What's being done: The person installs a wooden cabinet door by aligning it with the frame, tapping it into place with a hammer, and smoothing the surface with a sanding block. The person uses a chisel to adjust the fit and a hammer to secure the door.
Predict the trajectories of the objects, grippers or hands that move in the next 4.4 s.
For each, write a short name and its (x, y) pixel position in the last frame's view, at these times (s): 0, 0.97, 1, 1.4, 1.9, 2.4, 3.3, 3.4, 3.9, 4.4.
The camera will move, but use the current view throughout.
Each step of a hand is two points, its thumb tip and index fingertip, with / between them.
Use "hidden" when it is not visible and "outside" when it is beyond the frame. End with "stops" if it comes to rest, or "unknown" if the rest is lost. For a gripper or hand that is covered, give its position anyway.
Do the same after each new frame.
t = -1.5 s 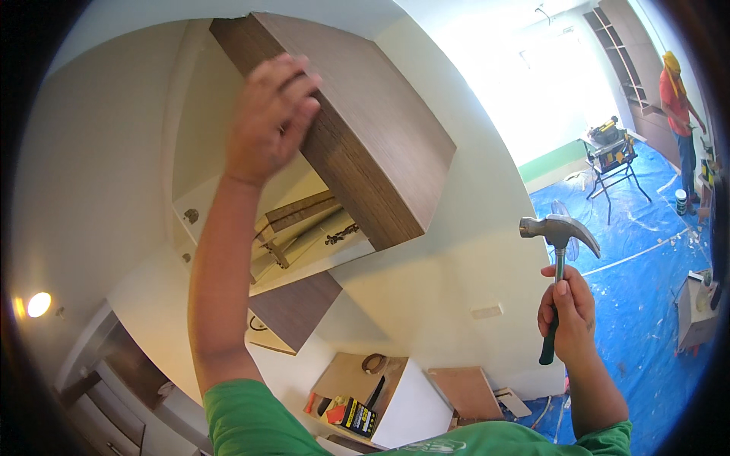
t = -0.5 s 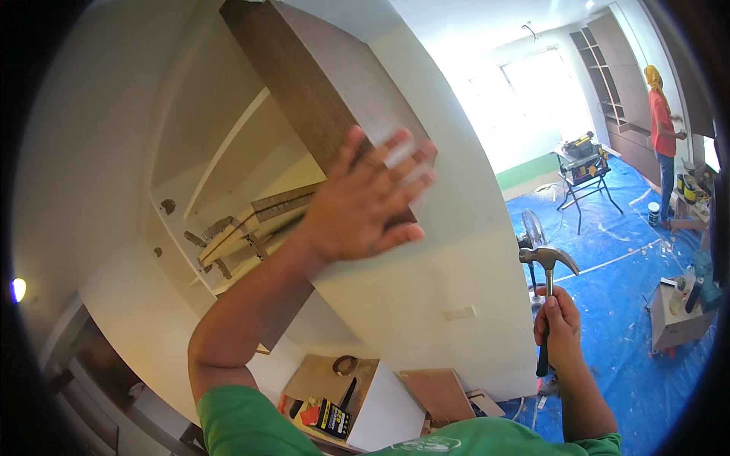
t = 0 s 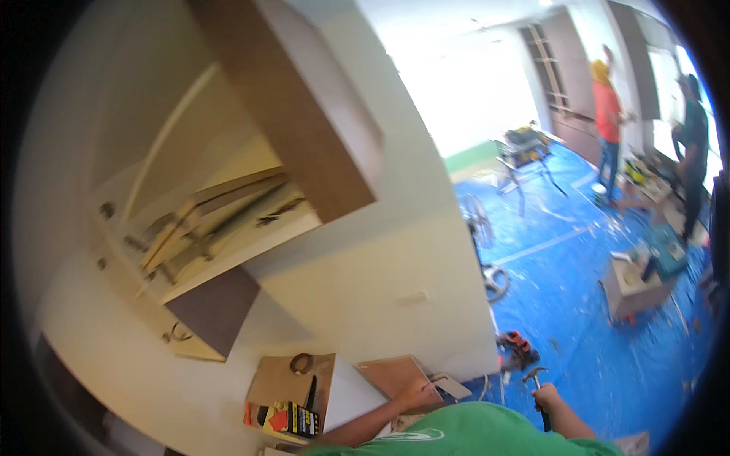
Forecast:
claw hammer with green grip: (540, 393) outside outside outside outside outside outside outside outside hidden
dark gray sanding block: hidden hidden hidden hidden hidden hidden hidden hidden (553, 427) (502, 380)
left hand: (433, 394)/(426, 397) (417, 394)/(406, 396) (418, 397)/(406, 399) (415, 415)/(404, 416) (451, 406)/(441, 405) (444, 406)/(435, 402) (446, 403)/(437, 401) (448, 405)/(439, 402) (515, 417)/(517, 411) (486, 385)/(497, 365)
right hand: (533, 394)/(534, 397) outside outside outside outside outside unknown

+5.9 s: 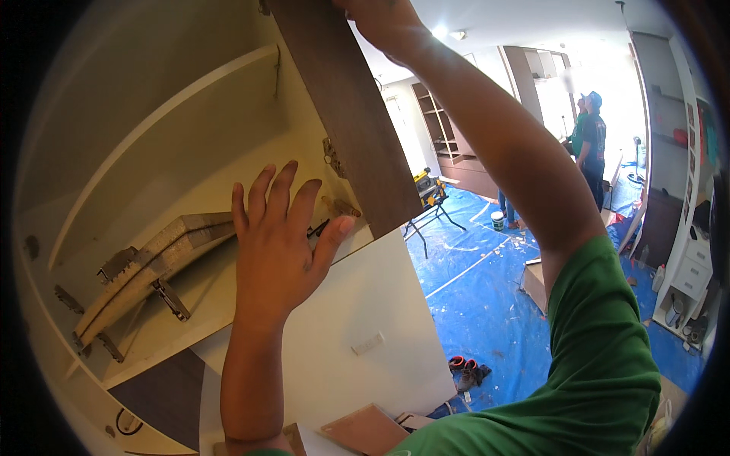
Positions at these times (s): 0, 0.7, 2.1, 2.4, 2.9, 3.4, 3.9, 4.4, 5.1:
dark gray sanding block: hidden hidden (297, 94) (306, 124) (290, 103) (268, 36) outside (286, 95) (438, 238)
left hand: (342, 221)/(310, 186) (354, 218)/(317, 181) (326, 225)/(291, 187) (326, 233)/(281, 191) (331, 229)/(286, 183) (332, 230)/(288, 178) (328, 232)/(288, 179) (325, 235)/(280, 178) (338, 169)/(330, 111)
right hand: outside outside/(353, 0) (374, 118)/(348, 75) (381, 132)/(351, 88) (374, 111)/(344, 72) unknown

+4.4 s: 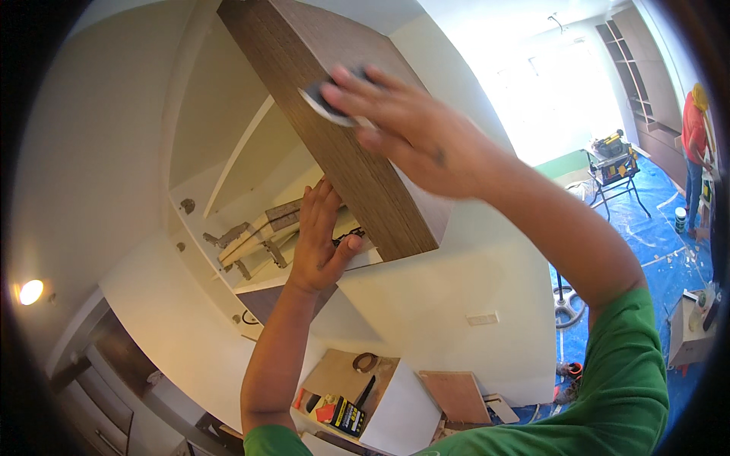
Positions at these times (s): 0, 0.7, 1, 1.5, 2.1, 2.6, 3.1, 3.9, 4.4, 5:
dark gray sanding block: (339, 98) (508, 268) (569, 273) (580, 288) (483, 71) hidden hidden outside (309, 26) (308, 42)
left hand: (362, 238)/(343, 179) (345, 193)/(330, 137) (314, 39)/(320, 12) (313, 57)/(324, 36) (295, 34)/outside (297, 119)/(273, 78) (335, 216)/(324, 174) (353, 219)/(339, 177) (347, 223)/(331, 182) (346, 224)/(332, 181)
right hand: (354, 119)/(327, 77) (524, 269)/(501, 228) (597, 273)/(579, 250) (609, 262)/(592, 243) (497, 83)/(485, 84) outside outside/(290, 2) (338, 16)/(306, 10) (352, 39)/(314, 31) (358, 24)/(305, 23)

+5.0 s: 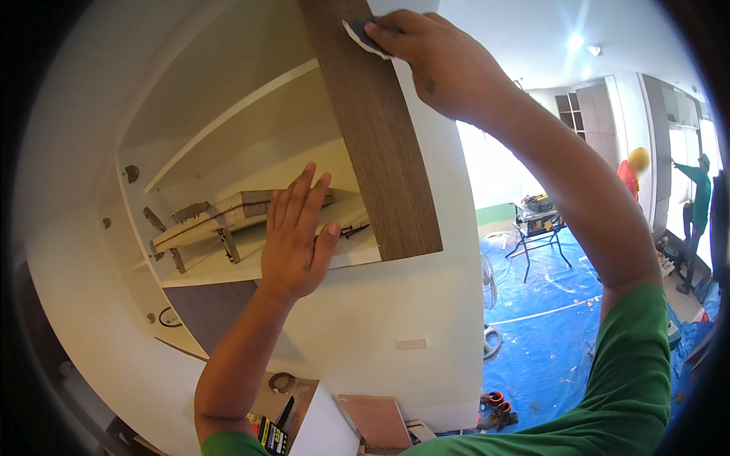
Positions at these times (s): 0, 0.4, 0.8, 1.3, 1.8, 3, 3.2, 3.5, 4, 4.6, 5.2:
dark gray sanding block: (368, 36) (374, 25) (384, 34) (418, 146) (523, 149) (442, 247) (420, 150) (433, 200) (425, 172) (400, 101) (370, 24)
left hand: (336, 222)/(330, 176) (335, 221)/(329, 177) (336, 223)/(331, 177) (320, 222)/(317, 174) (404, 170)/(430, 136) (342, 237)/(332, 176) (349, 235)/(336, 172) (347, 236)/(334, 174) (348, 235)/(338, 174) (350, 234)/(340, 172) (352, 233)/(344, 173)
right hand: (419, 43)/(376, 20) (421, 34)/(378, 13) (435, 55)/(385, 30) (459, 169)/(415, 136) (529, 145)/(518, 143) (452, 270)/(427, 247) (438, 180)/(405, 148) (451, 229)/(416, 203) (455, 196)/(412, 171) (442, 113)/(390, 79) (428, 47)/(375, 12)

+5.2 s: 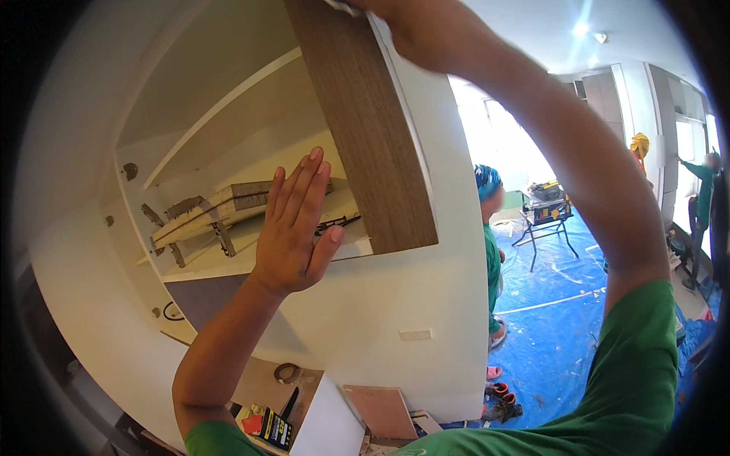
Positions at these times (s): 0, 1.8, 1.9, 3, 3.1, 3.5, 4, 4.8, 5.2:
dark gray sanding block: (346, 6) (513, 353) (506, 365) (449, 440) (452, 441) (457, 442) (460, 443) (488, 133) hidden
left hand: (335, 225)/(323, 163) (401, 121)/(414, 89) (384, 99)/(398, 69) (402, 232)/(417, 214) (395, 210)/(410, 184) outside outside (343, 4)/outside outside
right hand: (409, 25)/outside (516, 365)/(516, 344) (507, 377)/(506, 360) (456, 438)/(453, 436) (457, 440)/(454, 438) (461, 437)/(457, 437) (467, 439)/(464, 436) (499, 149)/(485, 148) outside

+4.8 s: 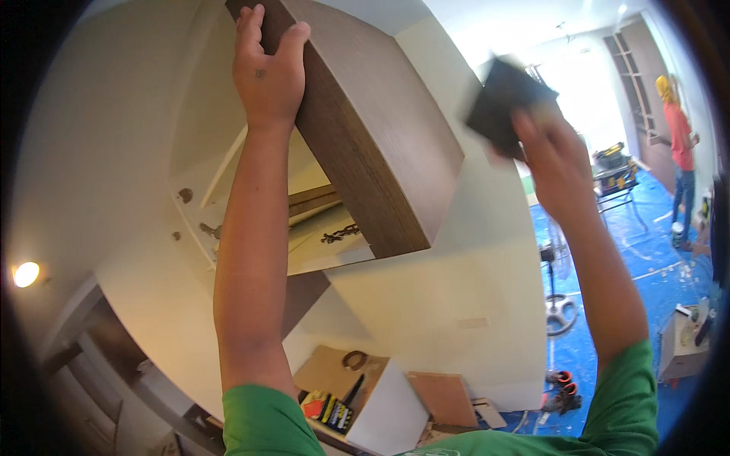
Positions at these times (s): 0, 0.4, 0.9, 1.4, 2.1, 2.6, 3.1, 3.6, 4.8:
dark gray sanding block: (509, 108) hidden hidden hidden (321, 30) (290, 28) (275, 34) (324, 102) (551, 449)
left hand: (310, 20)/(264, 6) (287, 9)/(278, 10) (284, 10)/(271, 3) (282, 11)/(268, 1) (289, 11)/(275, 7) (289, 16)/(276, 12) (290, 21)/(278, 17) (284, 13)/(277, 12) (327, 7)/(321, 10)
right hand: (521, 127)/(512, 126) outside outside (337, 11)/(338, 6) (353, 50)/(327, 29) (343, 52)/(315, 25) (341, 57)/(309, 25) (383, 122)/(350, 74) outside/(549, 454)

